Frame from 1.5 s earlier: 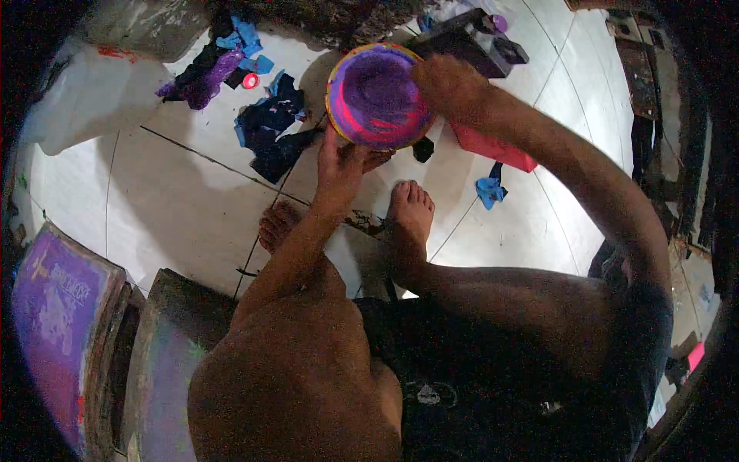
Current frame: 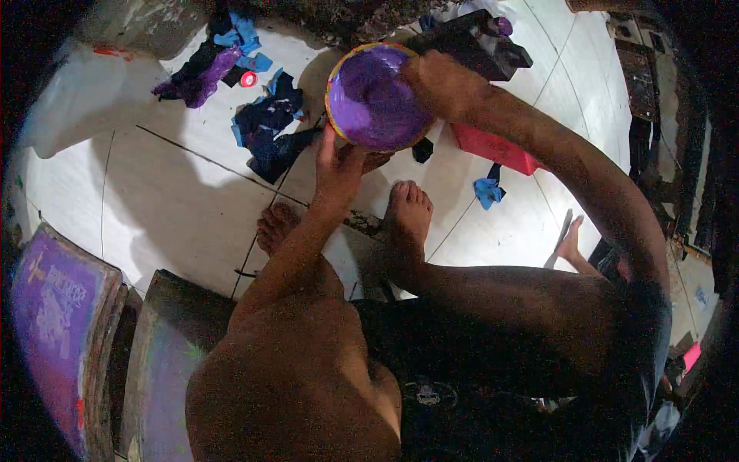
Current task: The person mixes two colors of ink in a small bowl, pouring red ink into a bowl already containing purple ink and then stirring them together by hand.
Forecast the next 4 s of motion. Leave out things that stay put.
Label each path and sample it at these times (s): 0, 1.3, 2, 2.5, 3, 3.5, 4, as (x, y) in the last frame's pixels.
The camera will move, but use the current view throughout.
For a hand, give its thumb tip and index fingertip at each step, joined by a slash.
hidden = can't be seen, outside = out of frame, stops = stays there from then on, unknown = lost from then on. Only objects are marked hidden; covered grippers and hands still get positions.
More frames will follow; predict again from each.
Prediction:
thin stirring spoon: (398, 79) hidden (412, 77) (422, 66) (403, 105) (401, 96) (403, 95)
right hand: (414, 98)/(418, 92) (410, 96)/(409, 90) (416, 106)/(412, 100) (440, 87)/(426, 73) (421, 117)/(418, 111) (420, 108)/(418, 103) (408, 106)/(409, 100)

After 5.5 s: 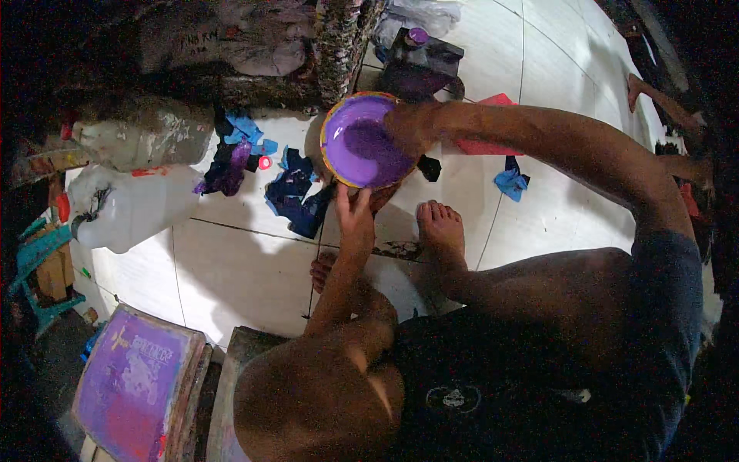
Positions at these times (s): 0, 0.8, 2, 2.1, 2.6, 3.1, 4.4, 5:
dark plastic ink jug: (420, 67) (420, 67) (420, 67) (420, 67) (428, 25) (496, 62) (439, 113) (444, 115)
purple jug cap: (417, 37) (417, 37) (417, 37) (417, 37) outside (471, 46) (424, 9) (423, 27)
left hand: (367, 185)/(355, 168) (363, 185)/(355, 168) (370, 203)/(360, 186) (370, 216)/(360, 195) (401, 81)/(399, 47) (452, 91)/(461, 2) (420, 55)/outside (413, 75)/outside
right hand: (386, 129)/(389, 128) (380, 127)/(387, 123) (440, 113)/(467, 105) (450, 92)/(474, 71) (437, 39)/outside (490, 107)/(490, 24) (440, 140)/(435, 42) (436, 147)/(443, 43)

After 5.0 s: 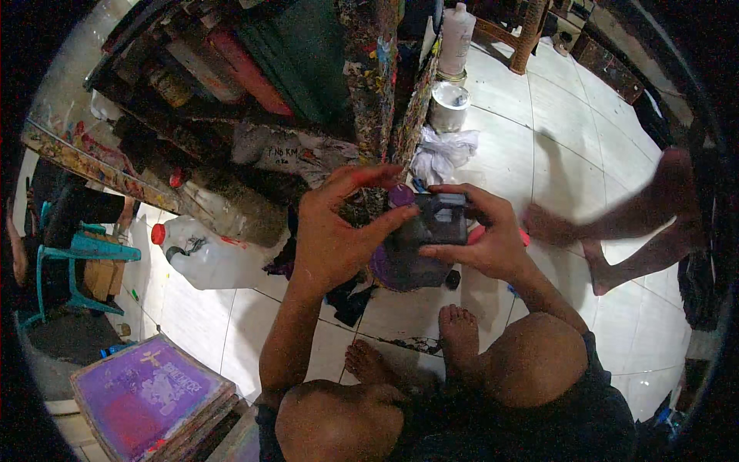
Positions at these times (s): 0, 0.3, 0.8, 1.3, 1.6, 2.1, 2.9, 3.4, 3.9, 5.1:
dark plastic ink jug: (423, 237) (429, 230) (430, 242) (444, 257) (452, 270) (461, 276) (458, 273) (450, 272) (446, 259) (447, 194)
purple jug cap: (401, 196) (402, 201) (339, 216) (350, 249) (354, 251) (354, 253) (332, 255) (330, 254) (342, 251) hidden
left hand: (405, 216)/(391, 173) (407, 216)/(384, 173) (353, 230)/(318, 187) (350, 266)/(336, 220) (354, 270)/(340, 231) (357, 267)/(339, 249) (337, 266)/(320, 251) (335, 265)/(318, 251) (345, 262)/(329, 243) (423, 191)/(431, 167)
right hand: (425, 255)/(430, 190) (425, 259)/(436, 191) (434, 280)/(436, 217) (458, 289)/(453, 197) (454, 281)/(445, 203) (440, 270)/(435, 215) (433, 263)/(426, 220) (437, 263)/(431, 216) (452, 273)/(450, 210) (455, 218)/(442, 160)

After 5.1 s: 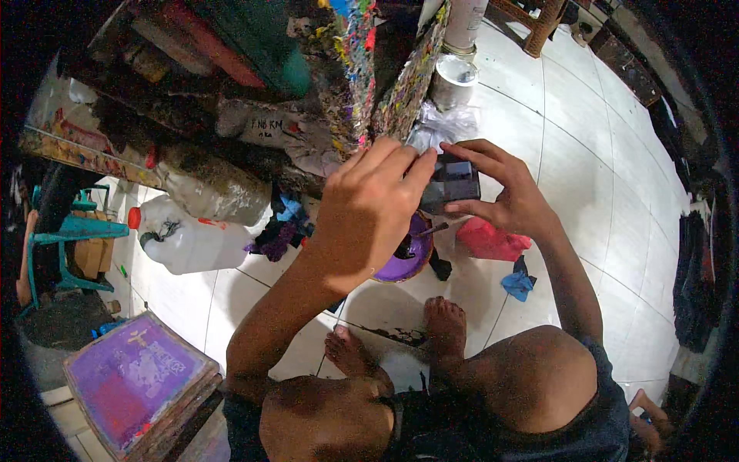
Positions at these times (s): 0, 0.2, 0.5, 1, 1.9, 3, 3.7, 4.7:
dark plastic ink jug: (448, 185) (453, 181) (452, 180) (424, 172) (428, 177) stops
thin stirring spoon: (431, 230) (431, 230) (431, 230) (431, 230) (425, 235) (425, 233) (420, 229) (410, 220)
left hand: (418, 181)/(430, 154) (417, 178)/(431, 150) (422, 181)/(440, 150) (370, 169)/(337, 152) (330, 211)/(259, 165) (391, 276)/(376, 255) stops
right hand: (454, 214)/(446, 146) (457, 207)/(451, 142) (452, 195)/(447, 138) (436, 178)/(428, 134) (433, 232)/(427, 209) (417, 245)/(414, 236) (432, 247)/(429, 237) (421, 230)/(421, 226)

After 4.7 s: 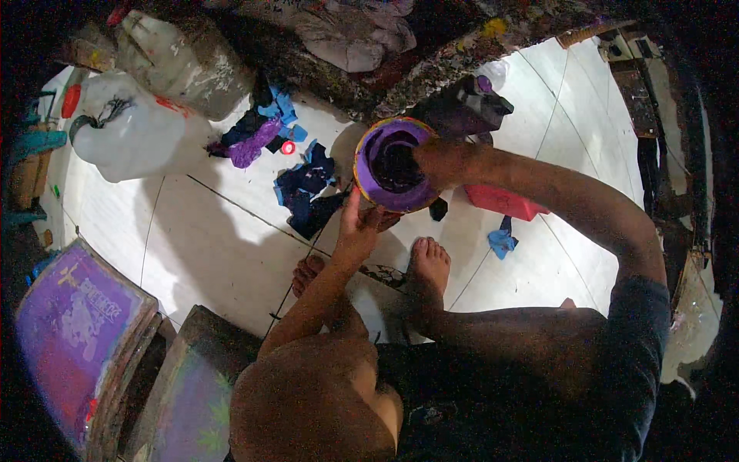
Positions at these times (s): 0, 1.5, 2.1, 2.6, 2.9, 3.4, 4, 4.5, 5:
right hand: (430, 162)/(428, 157) (424, 162)/(423, 157) (413, 154)/(409, 147) (423, 172)/(421, 159) (420, 169)/(417, 160) (424, 160)/(422, 154) (418, 155)/(413, 149) (424, 157)/(418, 153) (417, 165)/(412, 161)

